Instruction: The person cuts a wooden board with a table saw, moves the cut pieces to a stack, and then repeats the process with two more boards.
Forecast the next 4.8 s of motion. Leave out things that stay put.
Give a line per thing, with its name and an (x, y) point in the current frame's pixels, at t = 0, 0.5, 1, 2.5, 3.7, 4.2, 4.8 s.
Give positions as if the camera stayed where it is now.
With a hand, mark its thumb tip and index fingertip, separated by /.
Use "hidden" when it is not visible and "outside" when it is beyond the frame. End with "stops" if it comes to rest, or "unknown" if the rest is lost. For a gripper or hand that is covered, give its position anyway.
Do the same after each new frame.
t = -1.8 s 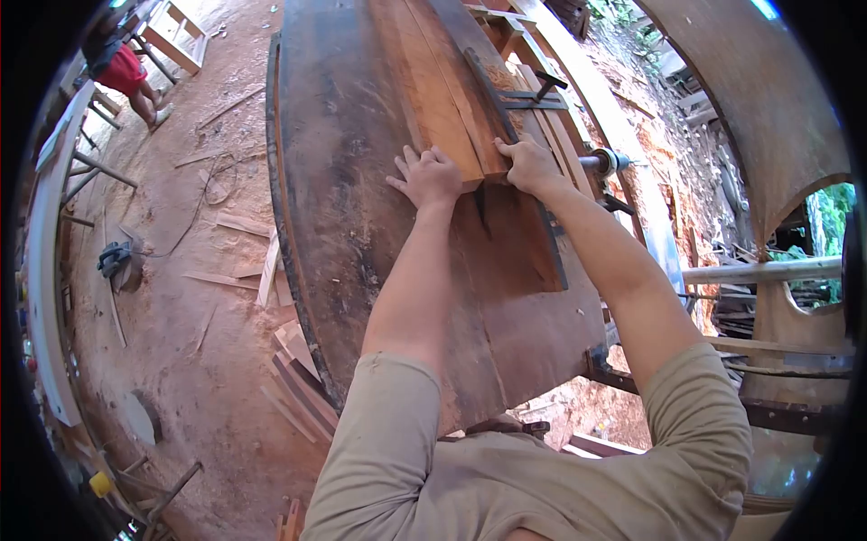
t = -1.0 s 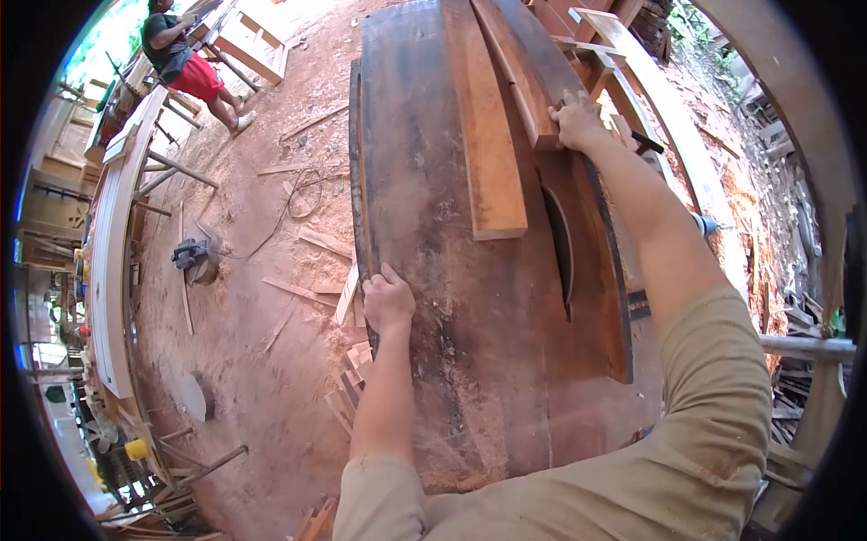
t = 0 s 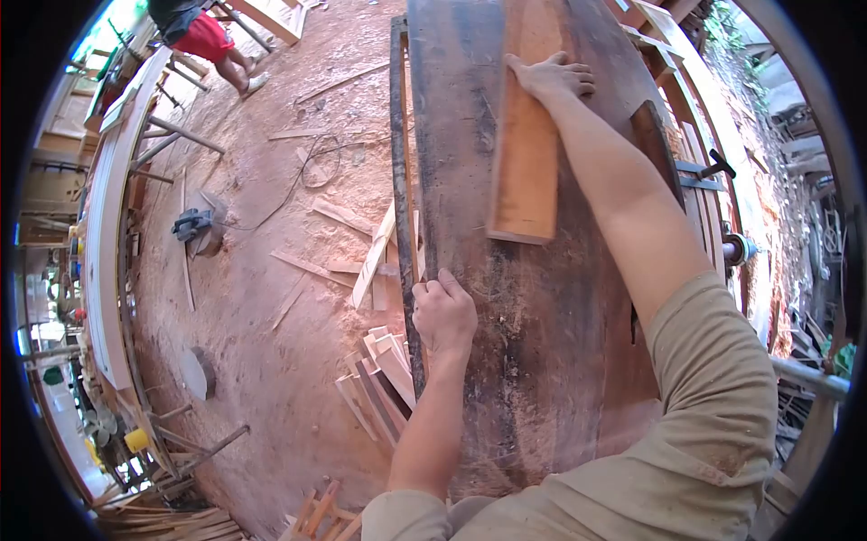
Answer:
narrow cut wooden board: (576, 47) (546, 38) (544, 184) (557, 489) outside outside (578, 540)
wide orange-brown wooden board: (531, 122) (463, 94) (476, 100) outside (549, 533) stops
left hand: (443, 269)/(440, 287) (444, 271)/(441, 285) (408, 256)/(419, 267) (464, 533)/(463, 516) (446, 527)/(441, 516) (445, 522)/(437, 510) (541, 533)/(540, 526)
right hand: (515, 57)/(573, 51) (510, 72)/(539, 66) (474, 345)/(512, 320) outside/(559, 531) outside outside outside

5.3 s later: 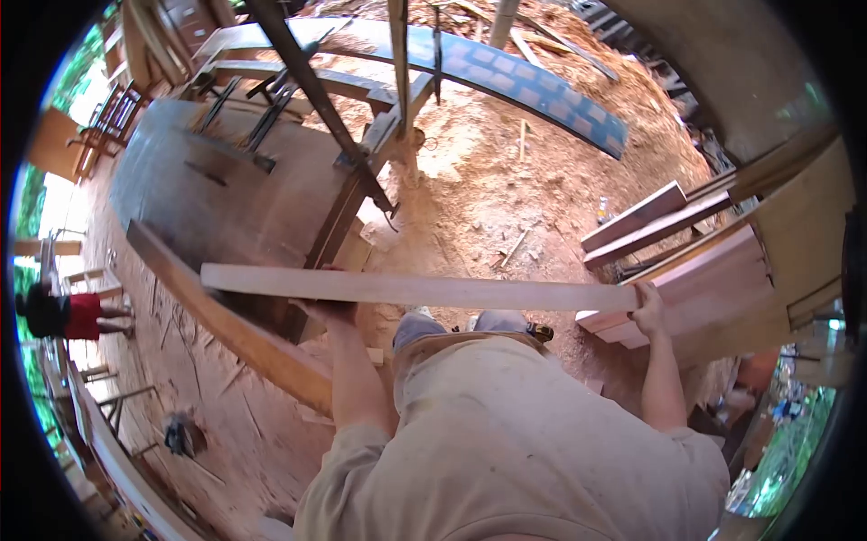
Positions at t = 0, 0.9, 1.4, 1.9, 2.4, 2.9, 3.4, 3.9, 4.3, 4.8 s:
narrow cut wooden board: (420, 289) (411, 253) (517, 150) (564, 115) (492, 100) (472, 87) (447, 111) stops
wide orange-brown wooden board: (224, 322) (224, 322) (224, 322) (224, 322) (224, 322) (224, 322) (224, 322) (259, 284) (353, 267) (380, 271)
left hand: (286, 298)/(314, 265) (417, 125)/(424, 105) (510, 152)/(499, 139) (454, 249)/(445, 266) (441, 375)/(441, 380) (443, 409)/(439, 418) (317, 441)/(321, 431) (348, 307)/(354, 316) (296, 278)/(287, 275) (348, 255)/(296, 251)
right hand: (630, 311)/(633, 282) (502, 231)/(499, 237) (549, 176)/(553, 159) (549, 108)/(556, 99) (481, 73)/(486, 71) (461, 50)/(466, 51) (467, 189)/(467, 190) (392, 291)/(387, 295) (596, 255)/(571, 260) (634, 320)/(612, 324)

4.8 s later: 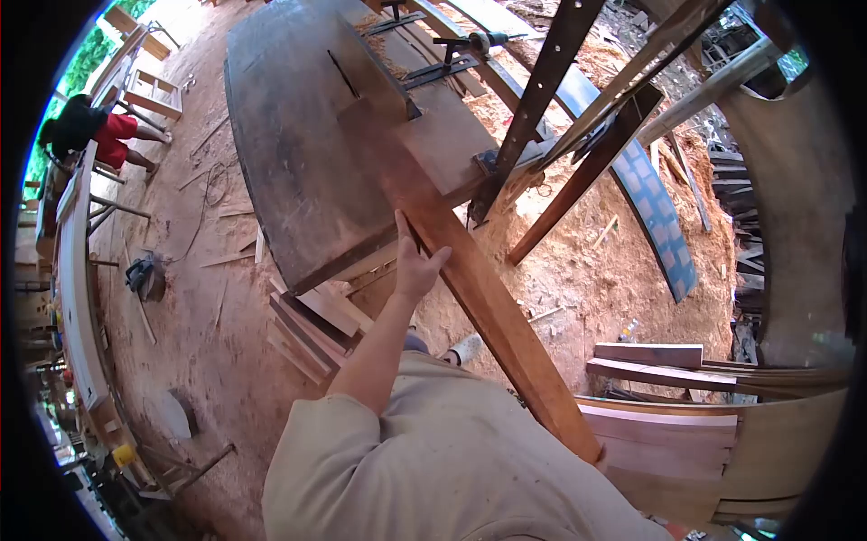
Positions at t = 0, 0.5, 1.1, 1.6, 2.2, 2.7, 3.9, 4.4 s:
wide orange-brown wooden board: (467, 277) (451, 241) (447, 217) (436, 199) (426, 188) (417, 173) (404, 156) (400, 151)
left hand: (444, 243)/(399, 207) (430, 213)/(426, 230) (431, 203)/(428, 221) (425, 189)/(419, 208) (418, 179)/(420, 189) (412, 167)/(409, 187) (400, 145)/(400, 163) (395, 139)/(394, 157)
right hand: (614, 436)/(593, 429) (602, 440)/(584, 432) (598, 431)/(579, 423) (599, 423)/(579, 415) (595, 412)/(578, 406) (594, 402)/(578, 397) (588, 380)/(573, 375) (586, 377)/(571, 372)

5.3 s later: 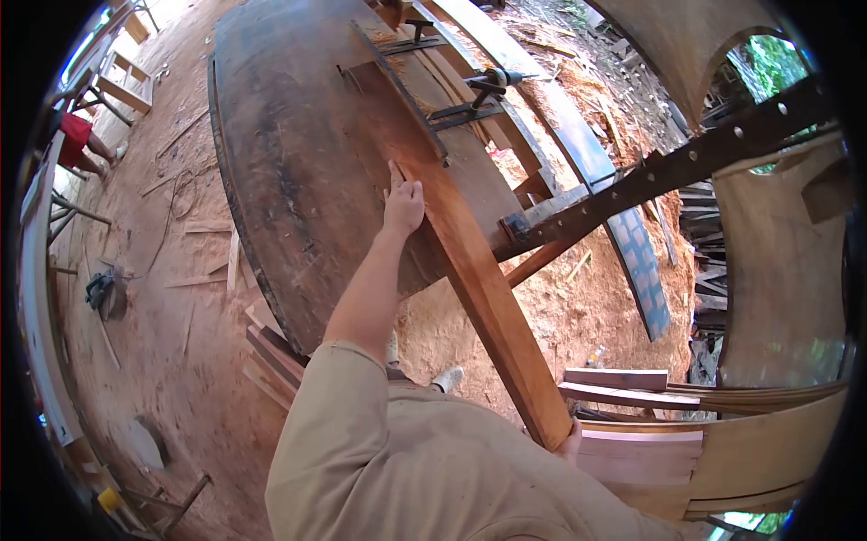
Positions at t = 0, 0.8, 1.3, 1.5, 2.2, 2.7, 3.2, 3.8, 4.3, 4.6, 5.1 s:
wide orange-brown wooden board: (459, 241) (461, 239) (455, 226) (452, 221) (449, 216) (447, 209) (445, 205) (440, 197) (437, 196) (439, 202) (441, 208)
left hand: (424, 182)/(421, 191) (451, 223)/(423, 221) (446, 214)/(420, 215) (442, 208)/(422, 213) (434, 193)/(406, 193) (428, 183)/(411, 194) (424, 174)/(404, 186) (417, 162)/(398, 174) (409, 150)/(391, 161) (417, 161)/(388, 168) (466, 247)/(429, 245)
right hand: (578, 415)/(561, 408) (576, 410)/(560, 402) (573, 407)/(561, 401) (568, 404)/(558, 399) (568, 392)/(557, 386) (567, 383)/(552, 376) (563, 379)/(552, 372) (559, 367)/(543, 361) (551, 355)/(529, 352) (544, 350)/(520, 347) (533, 345)/(514, 344)

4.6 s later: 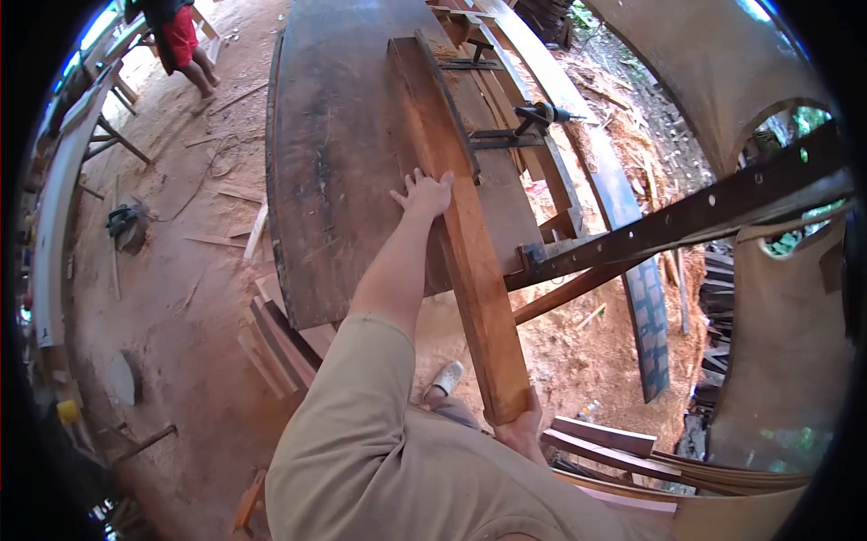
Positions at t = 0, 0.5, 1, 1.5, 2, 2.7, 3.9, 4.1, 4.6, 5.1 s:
wide orange-brown wooden board: (463, 216) (464, 222) (459, 205) (457, 191) (459, 192) (449, 174) (438, 144) (434, 141) (438, 143) (431, 137)
left hand: (451, 173)/(422, 174) (479, 264)/(445, 255) (478, 257)/(450, 255) (475, 246)/(445, 245) unknown
right hand: (534, 385)/(511, 377) (524, 377)/(506, 372) (528, 370)/(509, 365) (526, 361)/(504, 356) (521, 353)/(501, 347) (516, 329)/(494, 325) (498, 262)/(484, 261) (492, 249)/(477, 249) (493, 270)/(498, 257) (495, 269)/(487, 236)

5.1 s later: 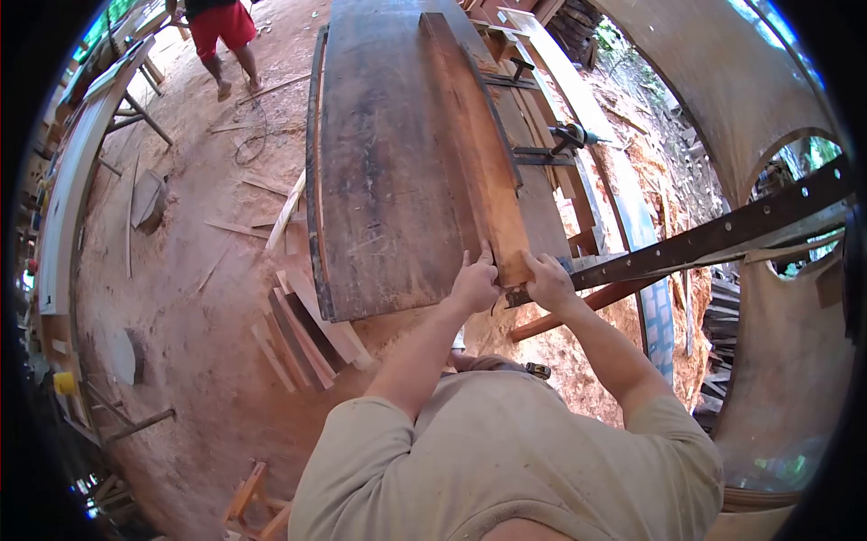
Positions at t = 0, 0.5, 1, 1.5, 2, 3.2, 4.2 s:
wide orange-brown wooden board: (481, 149) (474, 133) (470, 120) (467, 109) (463, 94) (457, 83) (452, 77)
left hand: (502, 286)/(491, 281) (492, 260)/(486, 255) (486, 240)/(481, 235) (483, 222)/(476, 216) (480, 202)/(473, 194) (313, 181)/(311, 196) (312, 182)/(312, 201)
right hand: (530, 277)/(526, 246) (520, 253)/(520, 222) (515, 233)/(514, 203) (511, 217)/(509, 190) (511, 191)/(504, 168) (497, 162)/(494, 135) (490, 141)/(486, 116)

